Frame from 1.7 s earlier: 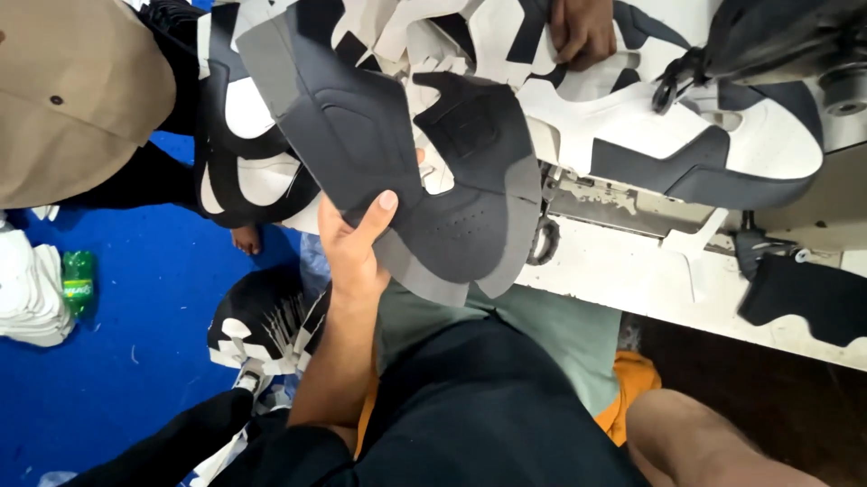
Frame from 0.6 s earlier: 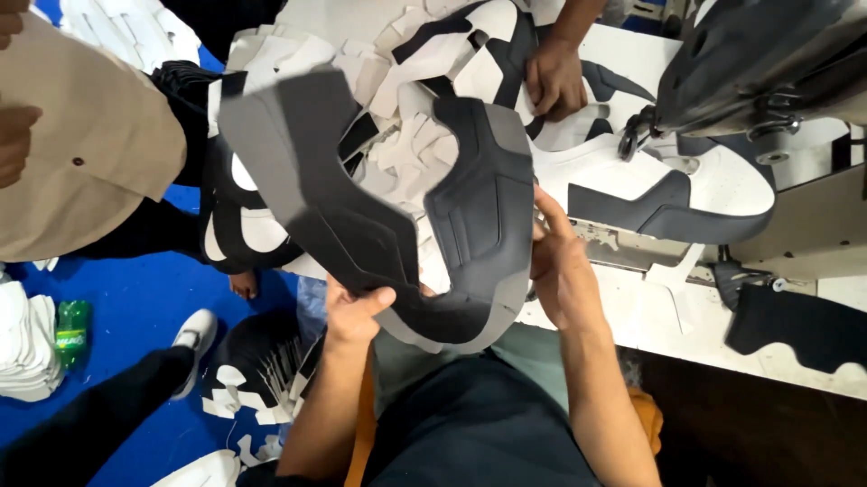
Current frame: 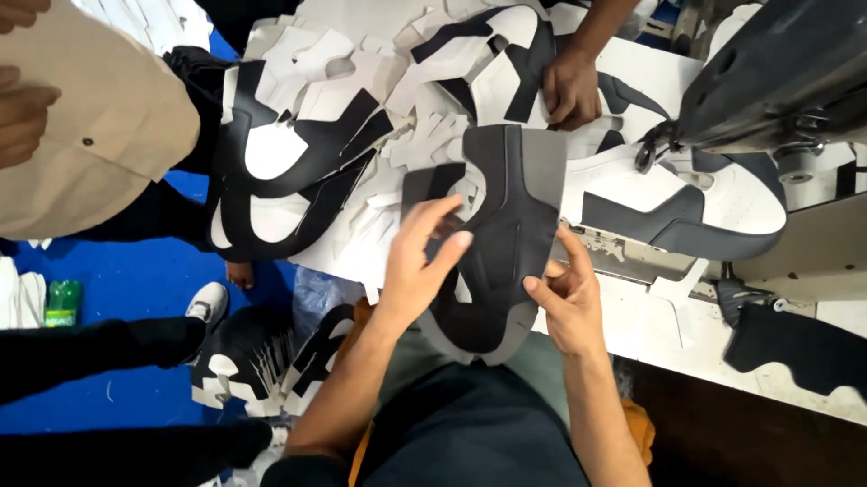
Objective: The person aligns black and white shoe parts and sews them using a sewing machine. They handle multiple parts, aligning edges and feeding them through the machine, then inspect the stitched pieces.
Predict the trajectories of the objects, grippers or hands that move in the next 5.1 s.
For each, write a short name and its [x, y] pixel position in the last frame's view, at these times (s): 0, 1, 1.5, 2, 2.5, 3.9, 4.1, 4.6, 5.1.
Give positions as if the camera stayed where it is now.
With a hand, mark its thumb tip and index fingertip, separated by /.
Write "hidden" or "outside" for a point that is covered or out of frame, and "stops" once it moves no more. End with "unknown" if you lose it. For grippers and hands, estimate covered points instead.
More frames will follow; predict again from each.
black shoe upper with grey edging: [499, 250] [501, 259] [498, 265] [493, 260] [485, 263] [500, 257] [507, 264] [515, 262] [515, 266]
left hand: [467, 237]/[459, 199] [485, 262]/[487, 235] [481, 259]/[487, 236] [478, 253]/[474, 225] [480, 256]/[468, 232] [545, 324]/[497, 219] [533, 322]/[518, 221] [509, 316]/[526, 226] [503, 311]/[531, 229]
right hand: [526, 283]/[554, 225] [558, 264]/[555, 259] [549, 268]/[546, 258] [569, 244]/[541, 246] [537, 266]/[537, 243] [524, 287]/[533, 271] [530, 286]/[539, 265] [540, 279]/[539, 274] [541, 278]/[539, 274]

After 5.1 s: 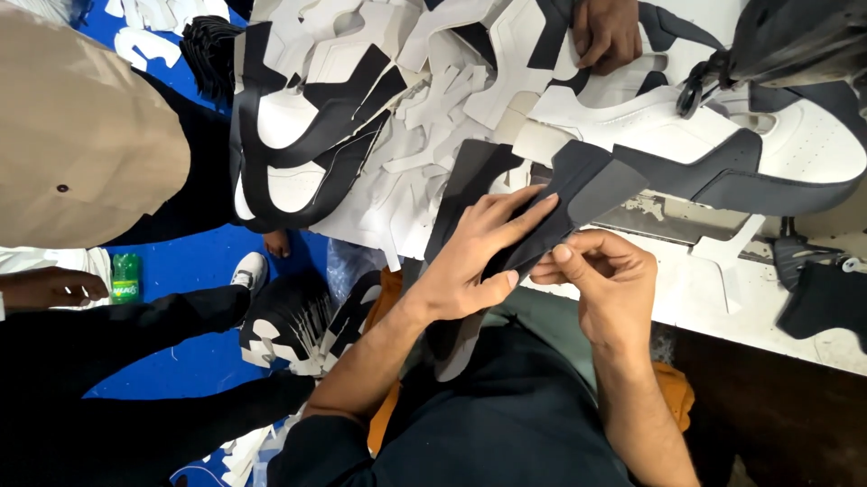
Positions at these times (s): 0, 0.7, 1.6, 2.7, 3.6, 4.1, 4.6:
black shoe upper with grey edging: [531, 237] [511, 245] [525, 242] [516, 235] [517, 239] [507, 225] [492, 192]
left hand: [516, 287]/[548, 196] [484, 273]/[544, 218] [505, 304]/[537, 200] [516, 290]/[524, 192] [519, 288]/[527, 191] [521, 277]/[486, 175] [524, 213]/[473, 137]
right hand: [561, 249]/[559, 244] [540, 249]/[546, 248] [550, 264]/[550, 235] [566, 260]/[558, 243] [566, 255]/[560, 248] [569, 246]/[560, 242] [511, 281]/[515, 219]

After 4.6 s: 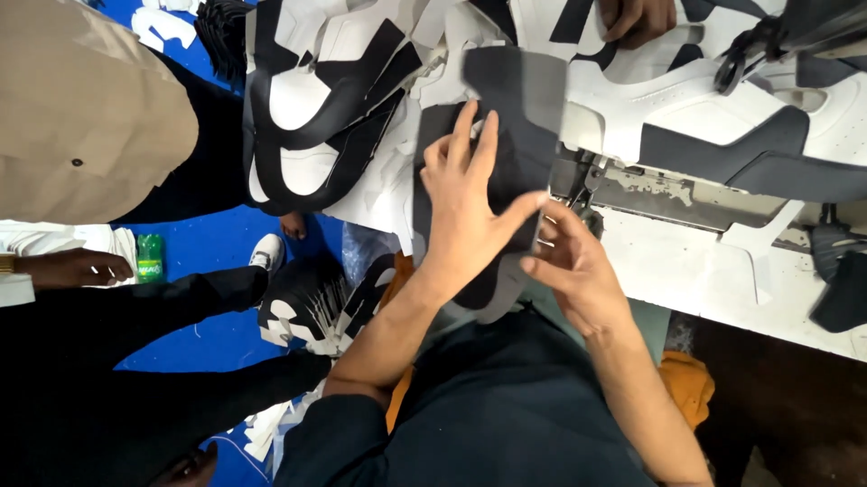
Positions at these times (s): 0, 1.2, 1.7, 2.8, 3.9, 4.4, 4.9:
black shoe upper with grey edging: [508, 176] [505, 192] [514, 208] [514, 208] [515, 212] [500, 207] [498, 199]
left hand: [541, 198]/[491, 118] [535, 234]/[504, 148] [536, 265]/[530, 184] [531, 235]/[527, 187] [529, 255]/[531, 180] [515, 237]/[523, 182] [521, 231]/[499, 166]
right hand: [525, 268]/[531, 205] [511, 278]/[521, 220] [557, 227]/[556, 223] [547, 228]/[546, 220] [547, 229]/[554, 221] [535, 216]/[541, 208] [548, 215]/[546, 204]

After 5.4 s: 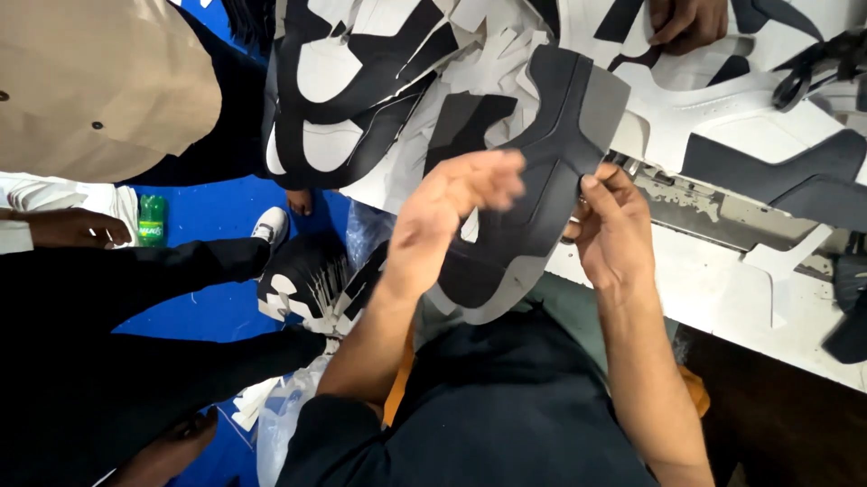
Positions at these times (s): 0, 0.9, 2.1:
black shoe upper with grey edging: [526, 203] [528, 179] [528, 194]
left hand: [445, 215]/[494, 158] [386, 227]/[554, 243] [415, 172]/[418, 148]
right hand: [589, 179]/[597, 176] [591, 181]/[596, 172] [617, 184]/[612, 165]

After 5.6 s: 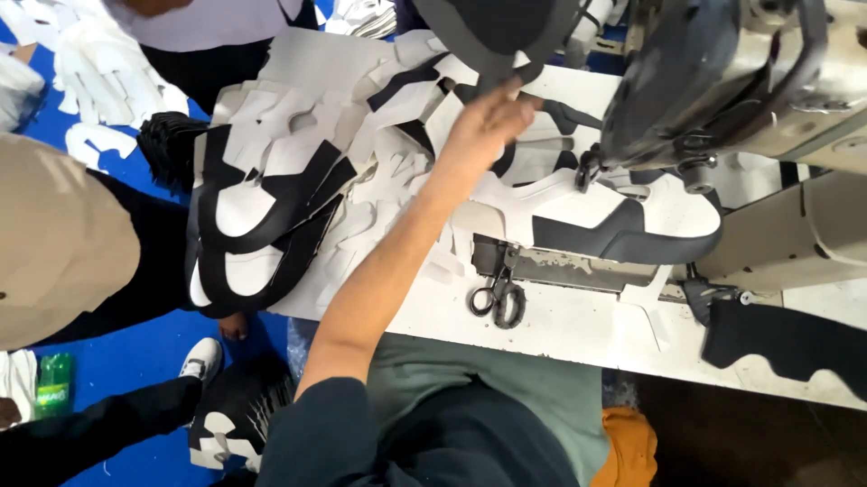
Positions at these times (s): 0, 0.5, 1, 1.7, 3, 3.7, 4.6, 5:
white shoe upper with black trim: [612, 214] [596, 212] [582, 212] [575, 209] [574, 200] [568, 199] [581, 187] [573, 187]
left hand: [529, 113]/[533, 93] [557, 230]/[548, 200] [558, 238]/[548, 201] [558, 229]/[545, 193] [552, 233]/[544, 200] [547, 209]/[542, 181] [554, 185]/[552, 162] [564, 225]/[561, 205]

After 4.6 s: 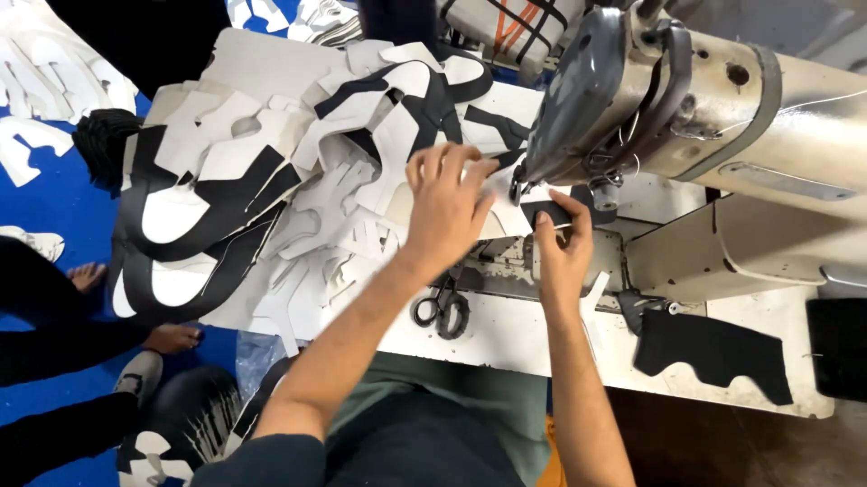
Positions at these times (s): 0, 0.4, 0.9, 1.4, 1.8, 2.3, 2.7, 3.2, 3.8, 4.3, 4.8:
left hand: [498, 200]/[496, 179] [507, 239]/[503, 220] [504, 248]/[503, 238] [497, 220]/[502, 225] [498, 213]/[499, 222] [487, 203]/[489, 203] [505, 203]/[499, 199] [502, 221]/[503, 211] [474, 227]/[468, 210] [504, 203]/[498, 209] [498, 201]/[497, 212]
right hand: [543, 213]/[553, 193] [535, 216]/[543, 195] [533, 217]/[540, 196] [529, 219]/[535, 197] [527, 218]/[537, 196] [529, 215]/[545, 196] [532, 215]/[549, 198] [532, 217]/[549, 198] [536, 221]/[550, 199] [528, 223]/[544, 207] [529, 219]/[545, 203]

